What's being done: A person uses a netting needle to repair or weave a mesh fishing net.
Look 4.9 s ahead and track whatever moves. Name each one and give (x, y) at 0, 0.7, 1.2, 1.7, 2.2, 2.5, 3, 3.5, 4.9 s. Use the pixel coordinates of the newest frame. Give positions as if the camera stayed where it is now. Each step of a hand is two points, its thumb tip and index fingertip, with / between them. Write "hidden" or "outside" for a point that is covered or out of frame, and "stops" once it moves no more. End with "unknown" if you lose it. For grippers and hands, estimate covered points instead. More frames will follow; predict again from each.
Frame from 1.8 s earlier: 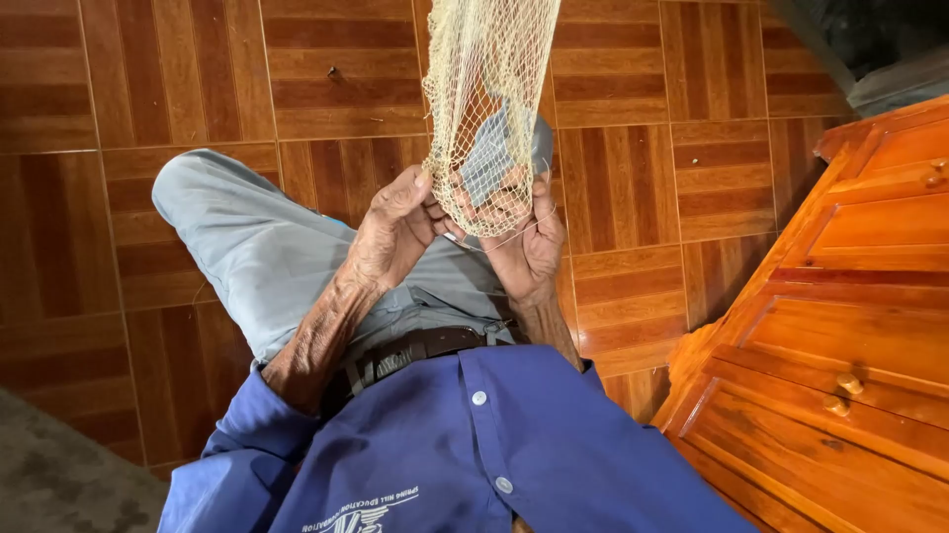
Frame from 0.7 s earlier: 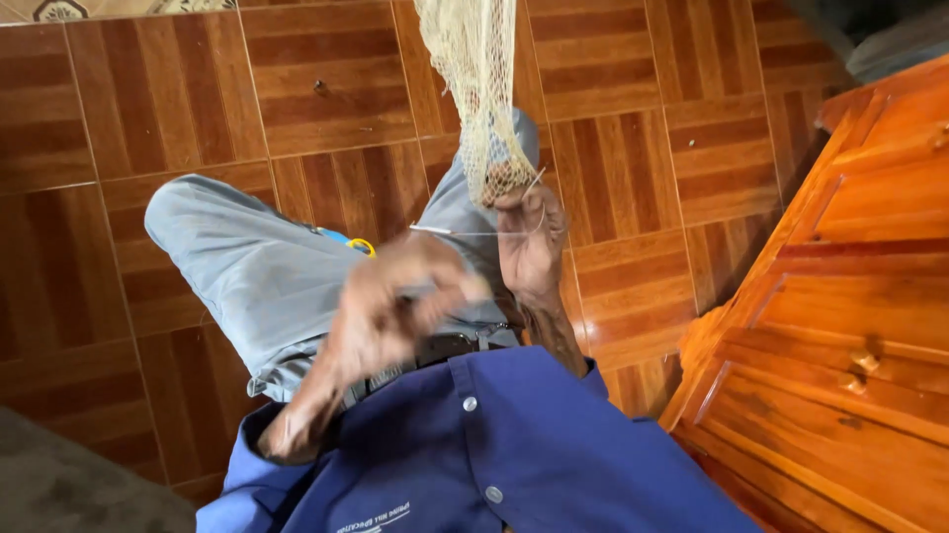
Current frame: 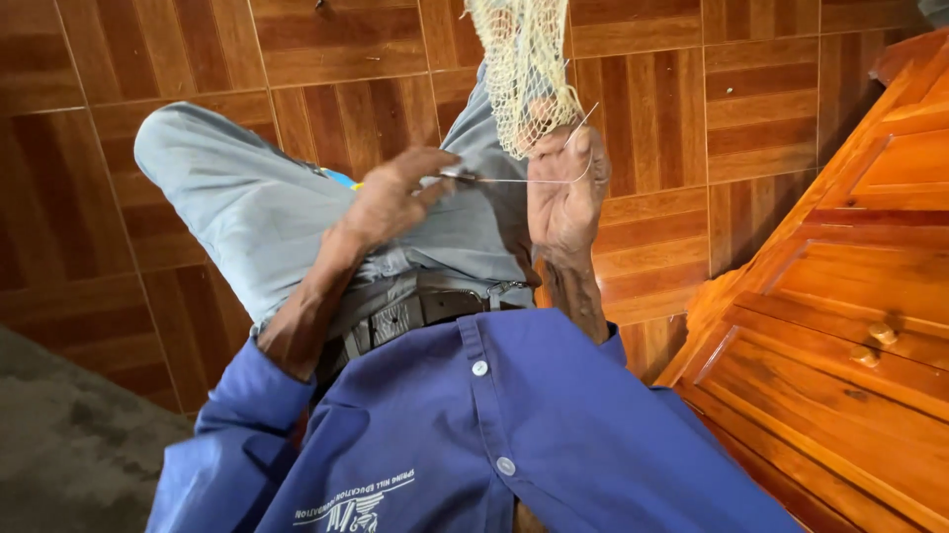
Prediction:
cream mesh fishing net: (526, 74) outside (409, 31) (395, 49) (454, 35) (442, 30) (443, 14) outside (482, 21)
white netting needle with twine: (449, 173) (379, 136) (346, 190) (249, 246) (233, 167) (233, 149) (244, 119) (355, 164) (284, 180)
left hand: (456, 182)/(460, 157) (394, 138)/(402, 158) (317, 157)/(366, 197) (211, 222)/(273, 251) (188, 146)/(251, 171) (193, 111)/(248, 142) (207, 80)/(260, 110) (341, 122)/(391, 158) (253, 148)/(307, 161)
right hand: (583, 140)/(571, 148) (584, 115)/(561, 118) (488, 88)/(419, 95) outside (699, 93)/(675, 50) (673, 107)/(642, 86) (634, 120)/(629, 102) (597, 102)/(577, 65) (680, 97)/(652, 51)

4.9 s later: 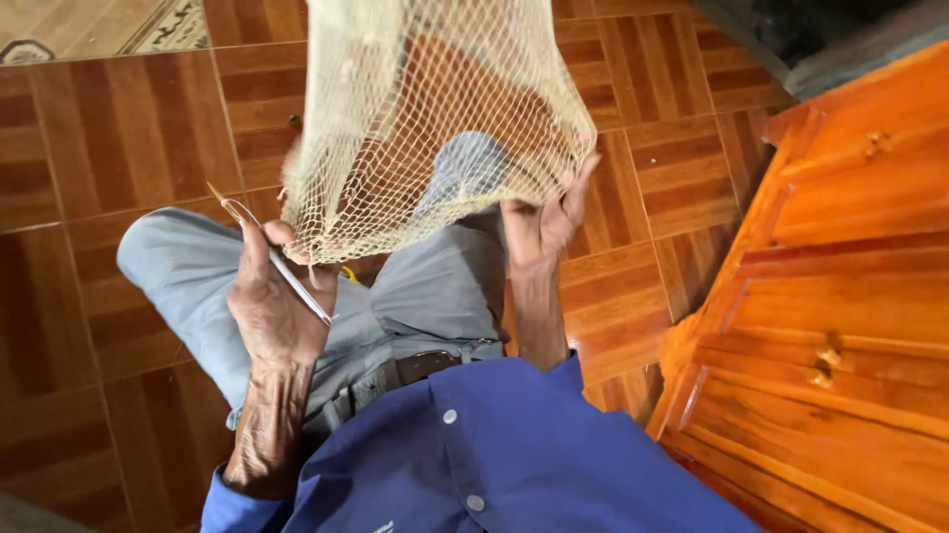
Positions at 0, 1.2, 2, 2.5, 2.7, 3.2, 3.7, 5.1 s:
cream mesh fishing net: (430, 121) (463, 123) (451, 124) (450, 125) (445, 125) (432, 115) (451, 116) (414, 155)
white netting needle with twine: (271, 255) (302, 214) (307, 212) (305, 208) (305, 201) (312, 216) (389, 213) (310, 211)
left hand: (246, 229)/(292, 236) (282, 189)/(319, 194) (282, 178)/(323, 180) (281, 173)/(322, 177) (283, 167)/(322, 173) (296, 175)/(338, 189) (375, 178)/(416, 183) (291, 188)/(333, 195)
right hand: (594, 165)/(567, 134) (605, 222)/(622, 171) (574, 207)/(584, 172) (584, 203)/(584, 180) (582, 189)/(565, 163) (533, 201)/(509, 198) (494, 191)/(477, 183) (498, 214)/(489, 201)

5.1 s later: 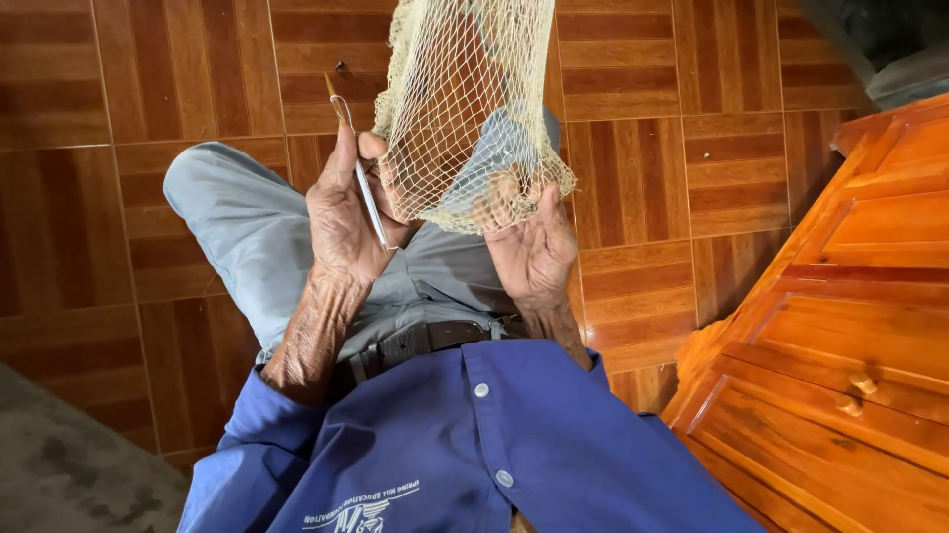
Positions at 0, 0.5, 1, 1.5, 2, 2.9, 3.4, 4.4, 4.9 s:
left hand: (340, 136)/(383, 149) (348, 139)/(391, 155) (350, 140)/(394, 159) (353, 137)/(397, 156) (354, 138)/(396, 154) stops
right hand: (550, 190)/(543, 175) (551, 189)/(537, 163) (546, 168)/(525, 145) (544, 154)/(525, 155) (545, 165)/(524, 145) (548, 169)/(528, 146) stops

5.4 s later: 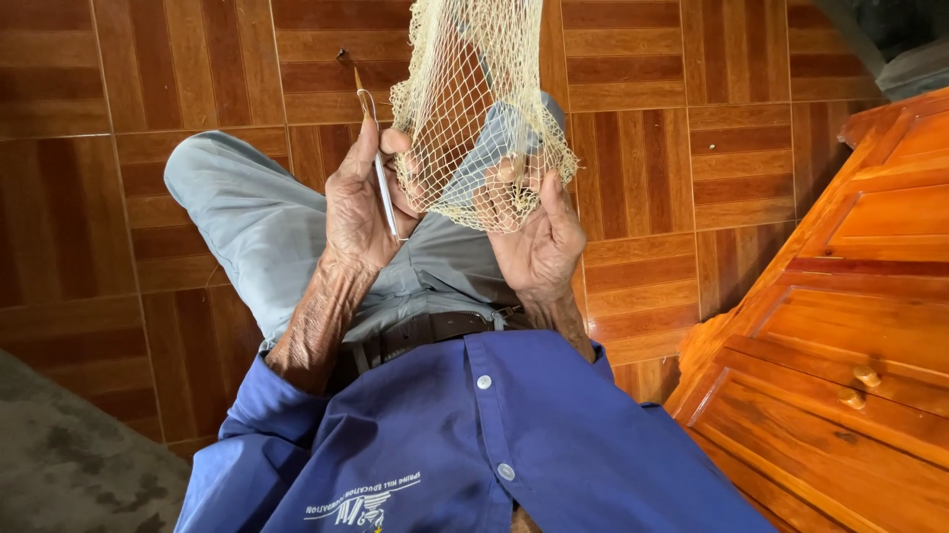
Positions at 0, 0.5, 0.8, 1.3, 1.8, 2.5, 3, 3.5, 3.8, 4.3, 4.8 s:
right hand: (553, 177)/(534, 149) (550, 183)/(535, 158) (545, 191)/(543, 179) (539, 182)/(545, 192) (534, 186)/(537, 189) (543, 180)/(529, 153) (550, 178)/(531, 143) (549, 182)/(530, 151) (547, 179)/(532, 146) (550, 179)/(544, 164) (546, 170)/(540, 167)

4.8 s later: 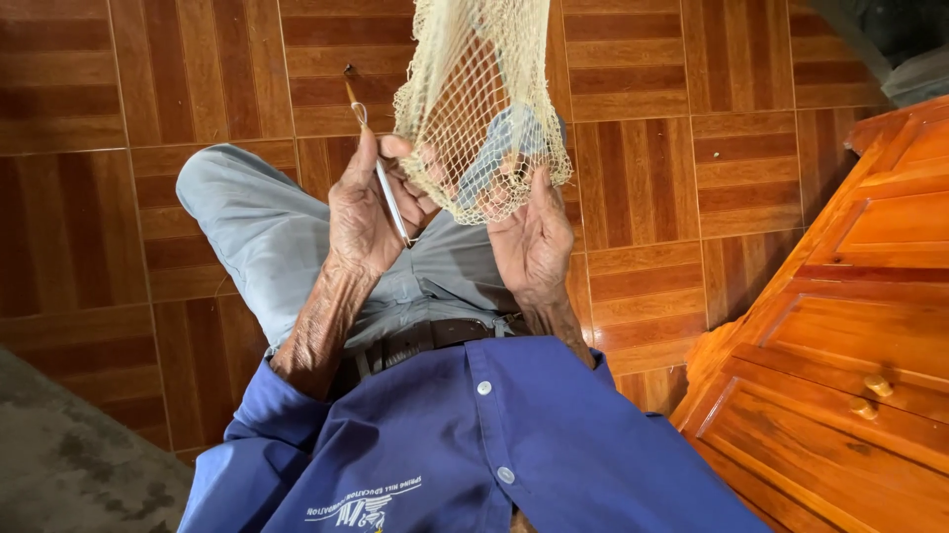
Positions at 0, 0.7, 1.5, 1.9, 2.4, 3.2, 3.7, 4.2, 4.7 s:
cream mesh fishing net: (480, 111) (502, 96) (467, 82) (465, 91) (458, 105) (459, 108) stops
white netting needle with twine: (377, 163) (413, 169) (302, 172) (303, 166) (312, 165) (320, 165) stops
left hand: (363, 135)/(410, 148) (401, 142)/(439, 155) (271, 142)/(319, 161) (280, 138)/(316, 155) (290, 136)/(323, 155) (296, 137)/(331, 154) (298, 139)/(334, 153) (304, 137)/(337, 154) (306, 136)/(341, 156)
right hand: (544, 179)/(538, 177) (526, 161)/(533, 190) (615, 126)/(590, 93) (600, 174)/(598, 147) (560, 172)/(551, 122) (540, 192)/(554, 127) (544, 195)/(556, 128) (545, 196)/(555, 135) (550, 193)/(565, 130)

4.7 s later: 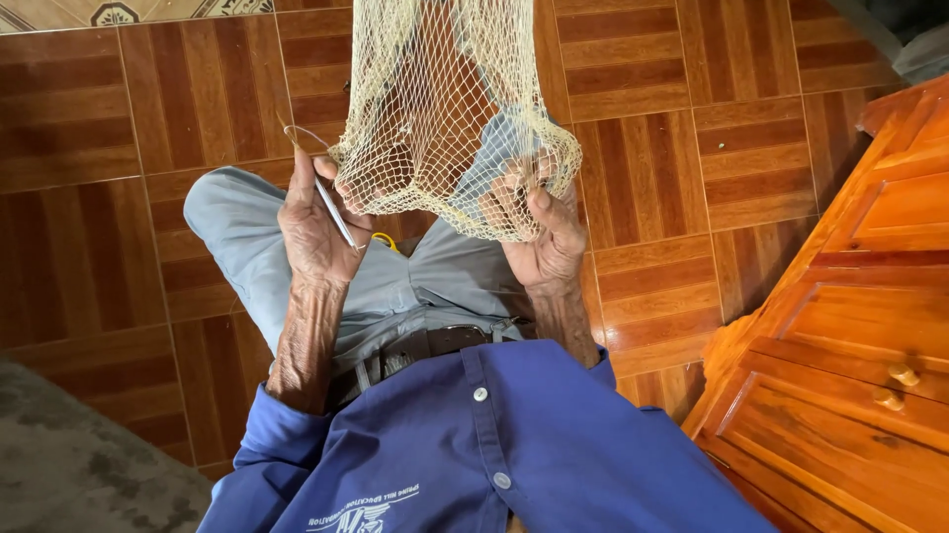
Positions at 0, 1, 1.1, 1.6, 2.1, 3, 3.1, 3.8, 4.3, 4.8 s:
cream mesh fishing net: (448, 118) (446, 120) (450, 119) (506, 77) (462, 61) (464, 85) (465, 82) (459, 92) (453, 99) (449, 103)
white netting needle with twine: (317, 182) (319, 181) (320, 180) (412, 216) (362, 190) (298, 196) (297, 195) (302, 187) (310, 182) (310, 183)
left hand: (297, 157)/(332, 174) (297, 155)/(335, 167) (298, 152)/(341, 164) (403, 183)/(448, 207) (346, 163)/(384, 169) (269, 172)/(322, 184) (270, 174)/(321, 186) (275, 162)/(322, 168) (284, 156)/(329, 163) (285, 161)/(329, 170)
right hand: (536, 198)/(547, 135) (519, 209)/(549, 147) (515, 204)/(552, 136) (519, 185)/(554, 113) (527, 187)/(549, 138) (625, 140)/(606, 110) (626, 141)/(607, 108) (609, 161)/(589, 131) (588, 169)/(568, 120) (569, 172)/(552, 151)

